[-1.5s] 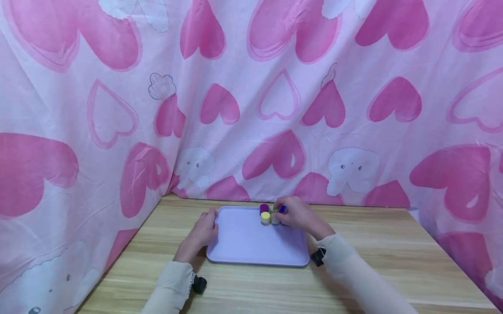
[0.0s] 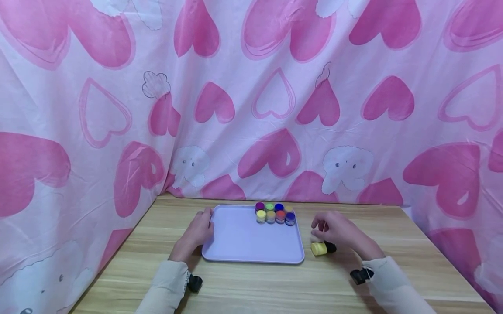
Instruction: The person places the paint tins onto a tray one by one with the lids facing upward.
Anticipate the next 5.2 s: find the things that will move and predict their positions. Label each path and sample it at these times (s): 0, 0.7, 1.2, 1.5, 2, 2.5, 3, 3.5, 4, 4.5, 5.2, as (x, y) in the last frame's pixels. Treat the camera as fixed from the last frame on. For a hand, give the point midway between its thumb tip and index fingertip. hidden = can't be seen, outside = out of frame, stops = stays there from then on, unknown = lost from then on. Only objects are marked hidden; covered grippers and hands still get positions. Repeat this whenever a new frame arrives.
black paint tin: (331, 247) (331, 247) (331, 248) (329, 244) (322, 235) (309, 229) (300, 222) (294, 223) (292, 226) stops
right hand: (314, 235) (321, 241) (325, 243) (324, 239) (320, 231) (308, 227) (300, 226) (295, 227) (291, 228) (291, 228) (298, 231)

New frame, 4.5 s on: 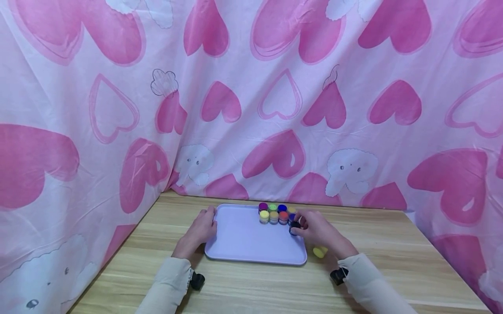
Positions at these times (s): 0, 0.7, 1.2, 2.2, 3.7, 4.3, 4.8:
yellow paint tin: (320, 251) (320, 251) (320, 251) (320, 249) (298, 233) (288, 227) (284, 226)
right hand: (294, 229) (301, 233) (310, 244) (317, 256) (293, 235) (287, 228) (283, 227)

